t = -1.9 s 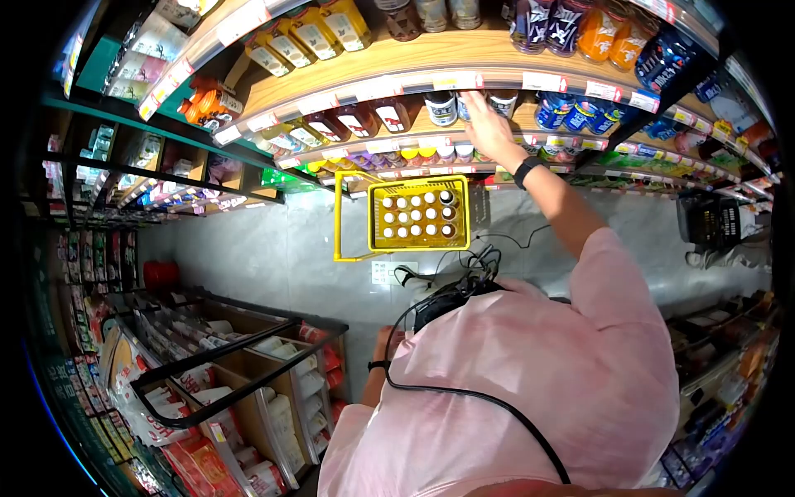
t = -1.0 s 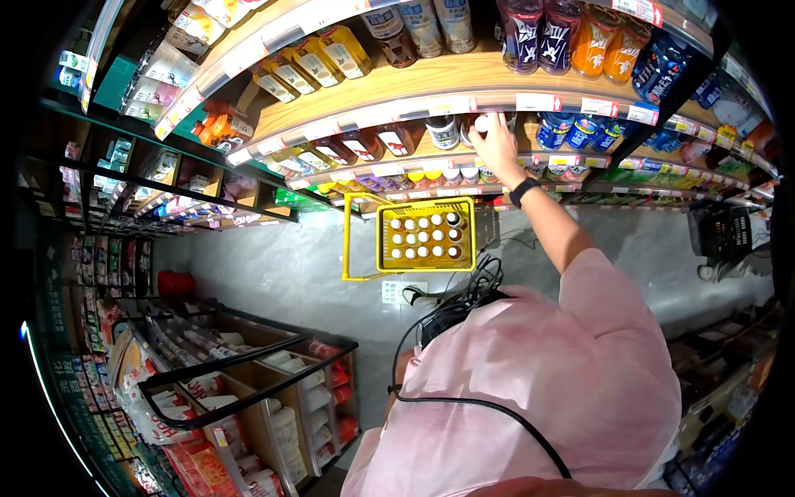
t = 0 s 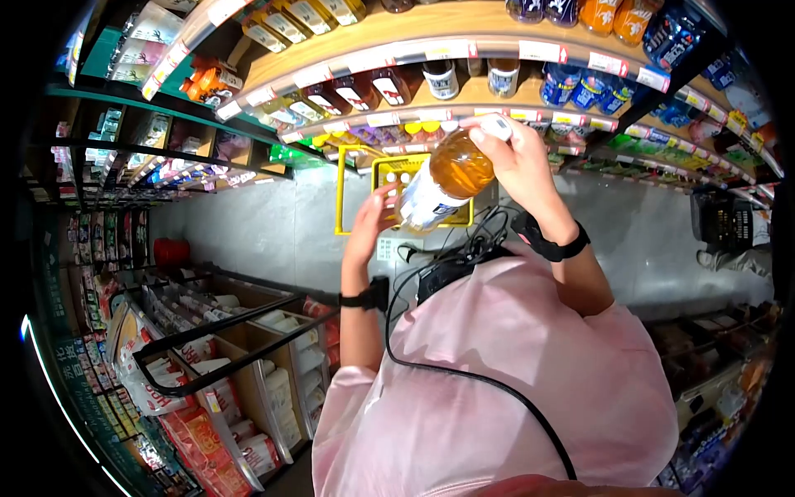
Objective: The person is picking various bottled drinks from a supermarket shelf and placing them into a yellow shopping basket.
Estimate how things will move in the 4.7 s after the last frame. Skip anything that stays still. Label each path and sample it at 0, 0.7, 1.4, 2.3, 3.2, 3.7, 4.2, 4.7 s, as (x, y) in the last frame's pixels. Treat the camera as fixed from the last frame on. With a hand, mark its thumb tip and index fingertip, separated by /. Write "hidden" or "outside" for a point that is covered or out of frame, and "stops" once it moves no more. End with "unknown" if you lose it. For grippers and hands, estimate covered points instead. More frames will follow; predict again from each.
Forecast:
amber tea bottle with white and blue label: (447, 178) (442, 204) (483, 93) (469, 80) stops
amber tea bottle with white label: (503, 77) (503, 77) (503, 77) (503, 77) (503, 77) (504, 78) (528, 83) (520, 144)
left hand: (378, 192)/(394, 184) (390, 210)/(428, 214) (393, 297)/(399, 301) (410, 293)/(415, 300) (411, 288)/(414, 294) (410, 288)/(413, 293) (415, 293)/(416, 293) (417, 188)/(429, 185)
right hand: (472, 130)/(471, 123) (477, 127)/(474, 148) (494, 75)/(500, 74) (467, 44)/(470, 46) (515, 68)/(532, 56) (509, 50)/(518, 45) (539, 79)/(549, 73) (556, 131)/(561, 121)

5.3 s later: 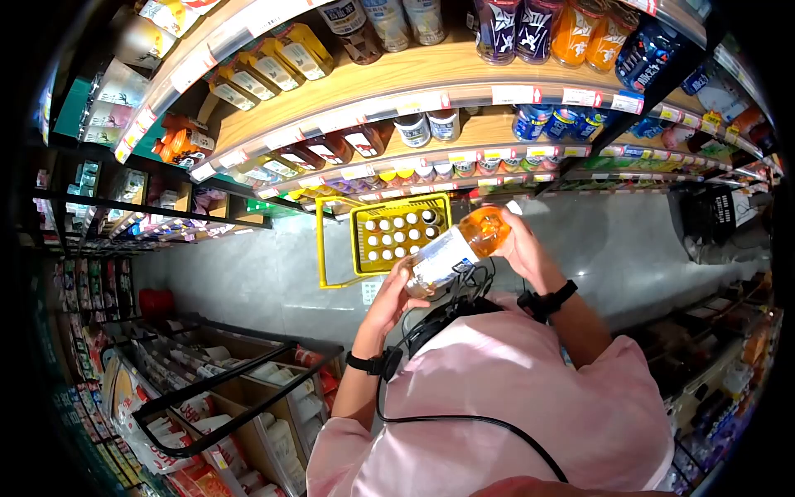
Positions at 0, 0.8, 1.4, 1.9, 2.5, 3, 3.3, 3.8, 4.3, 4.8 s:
amber tea bottle with white label: (457, 250) (487, 120) (473, 120) stops
left hand: (404, 263)/(416, 254) (402, 331)/(399, 330) (397, 331)/(396, 331) (394, 324)/(398, 324) (392, 334)/(393, 335) (374, 303)/(374, 301) (376, 314)/(378, 315) (409, 328)/(408, 331) stops
right hand: (505, 209)/(485, 205) (500, 103)/(511, 101) (471, 97)/(477, 93) (470, 98)/(478, 91) (497, 269)/(501, 266) (479, 294)/(481, 292) (493, 285)/(492, 284) (509, 281)/(509, 283) (509, 262)/(505, 261) (508, 40)/outside

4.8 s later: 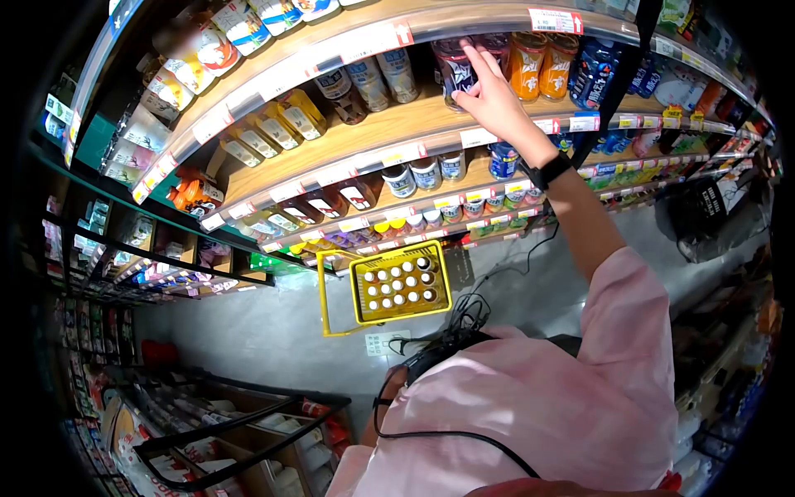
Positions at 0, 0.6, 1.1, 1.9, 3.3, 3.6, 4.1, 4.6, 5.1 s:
left hand: (411, 367)/(410, 370) (408, 372)/(407, 375) (413, 374)/(410, 375) (414, 379)/(411, 377) (405, 364)/(405, 367) (407, 375)/(408, 376) (405, 376)/(406, 376) (390, 388)/(393, 387) (389, 399)/(394, 401)
right hand: (460, 90)/(466, 43) (446, 67)/(445, 41) (447, 72)/(446, 49) (441, 75)/(445, 57) (477, 297)/(480, 291) (474, 297)/(474, 297) (452, 254)/(450, 246) (422, 264)/(422, 252) (419, 265)/(417, 256)

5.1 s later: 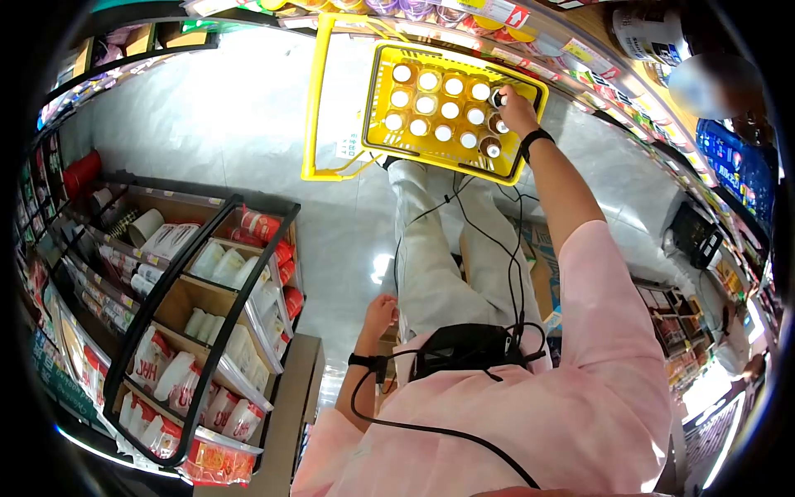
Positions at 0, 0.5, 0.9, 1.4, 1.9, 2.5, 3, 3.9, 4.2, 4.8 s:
dark oolong tea bottle: (499, 99) (591, 205) (668, 448) (685, 438) (649, 451) (671, 437) hidden hidden hidden hidden
left hand: (394, 294)/(398, 294) (405, 262)/(402, 255) (613, 457)/(662, 410) (638, 435)/(662, 423) (608, 468)/(632, 422) (631, 434)/(655, 409) (451, 294)/(454, 271) (415, 277)/(417, 269) (413, 274)/(414, 266) (398, 304)/(402, 302)
right hand: (501, 103)/(503, 86) (609, 203)/(617, 196) unknown

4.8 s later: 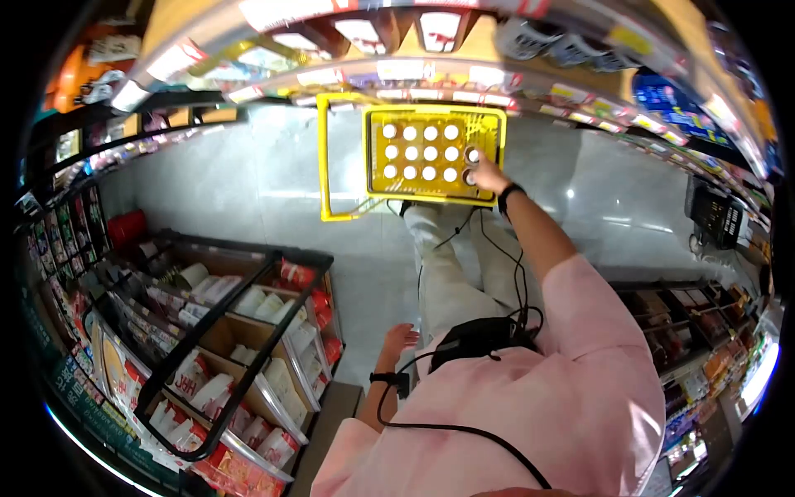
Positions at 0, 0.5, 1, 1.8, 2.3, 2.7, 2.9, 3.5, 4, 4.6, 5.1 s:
tea bottle with light blue label: (472, 155) (482, 169) (596, 310) (763, 199) hidden hidden hidden hidden hidden hidden hidden
jasmine tea bottle with light blue label: (471, 178) (471, 178) (471, 178) (471, 178) (471, 178) (471, 178) (471, 178) (471, 178) (471, 178) (475, 182) (575, 303)
left hand: (407, 319)/(412, 320) (400, 306)/(405, 308) (477, 258)/(522, 251) (588, 307)/(585, 270) (402, 280)/(405, 275) (412, 284)/(414, 280) (426, 280)/(427, 276) (427, 293)/(427, 292) (395, 317)/(400, 321) (400, 294)/(402, 294) (480, 264)/(476, 211)
right hand: (473, 174)/(475, 156) (483, 167)/(484, 159) (670, 400)/(677, 386) unknown

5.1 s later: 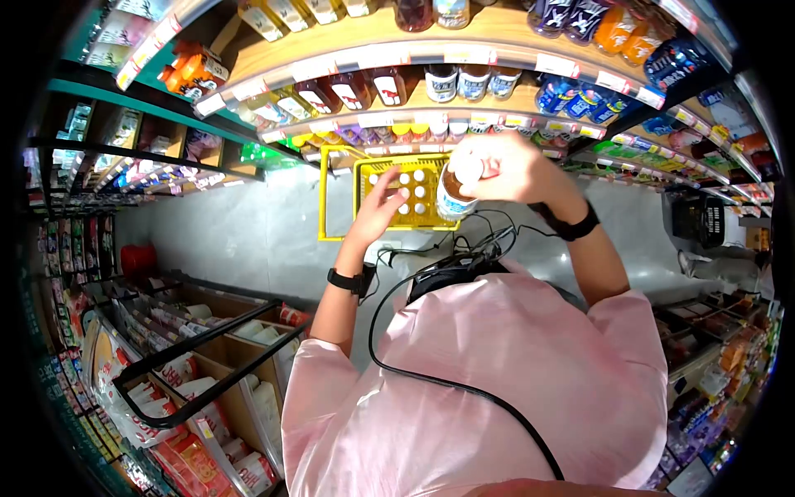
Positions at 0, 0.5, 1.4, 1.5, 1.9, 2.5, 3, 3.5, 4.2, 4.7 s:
jasmine tea bottle with light blue label: (458, 189) (485, 134) (510, 5) outside outside outside outside hidden hidden hidden
left hand: (402, 190)/(401, 166) (424, 167)/(499, 182) (388, 218)/(394, 219) (379, 237)/(386, 237) (388, 276)/(394, 276) (408, 279)/(404, 275) (412, 275)/(411, 277) (396, 285)/(398, 288) (368, 303)/(372, 306) (347, 291)/(351, 294)
right hand: (472, 186)/(461, 166) (565, 74)/(532, 30) outside outside outside (507, 190)/(506, 174) (510, 249)/(511, 246) (485, 243)/(485, 245) (413, 176)/(414, 162) (409, 172)/(412, 161)

